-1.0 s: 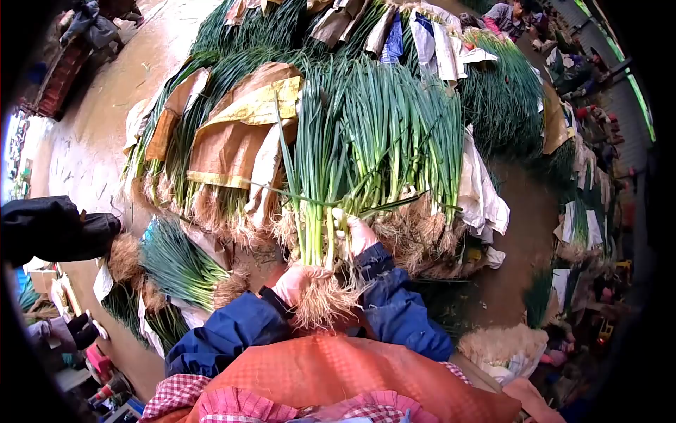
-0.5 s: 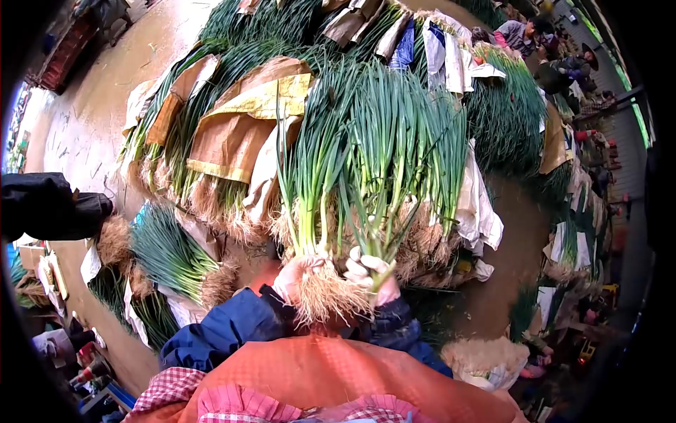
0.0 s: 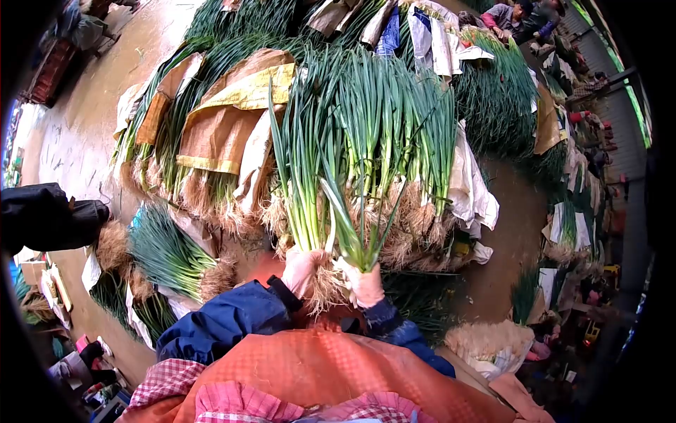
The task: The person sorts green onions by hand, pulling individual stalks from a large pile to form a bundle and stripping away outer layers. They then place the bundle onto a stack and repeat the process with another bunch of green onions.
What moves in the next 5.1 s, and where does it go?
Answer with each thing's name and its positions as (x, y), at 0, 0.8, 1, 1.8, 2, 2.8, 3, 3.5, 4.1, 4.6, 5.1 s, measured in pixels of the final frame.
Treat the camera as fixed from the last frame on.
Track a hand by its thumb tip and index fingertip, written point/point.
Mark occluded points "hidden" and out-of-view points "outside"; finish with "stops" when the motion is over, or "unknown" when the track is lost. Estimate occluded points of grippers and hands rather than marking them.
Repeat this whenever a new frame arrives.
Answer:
bundle of green onions: (306, 192) (298, 198) (290, 198) (268, 181) (267, 178) (307, 180) (299, 177) (310, 187) (318, 197) (312, 189) (312, 191)
single green onion stalk: hidden hidden hidden (323, 148) (327, 147) (339, 187) (331, 176) hidden hidden hidden hidden
left hand: (324, 255)/(323, 251) (295, 258)/(301, 254) (285, 256)/(291, 258) (285, 266)/(288, 265) (286, 264)/(291, 267) (328, 265)/(334, 268) (329, 264)/(337, 267) (339, 270)/(350, 271) (336, 287)/(342, 286) (327, 285)/(333, 281) (326, 278)/(332, 276)
right hand: (345, 263)/(344, 260) (320, 257)/(320, 237) (302, 252)/(300, 247) (313, 191)/(313, 200) (316, 194)/(321, 200) (330, 248)/(329, 260) (329, 231)/(323, 239) (338, 252)/(335, 250) (348, 274)/(341, 274) (333, 274)/(328, 272) (336, 281)/(329, 276)

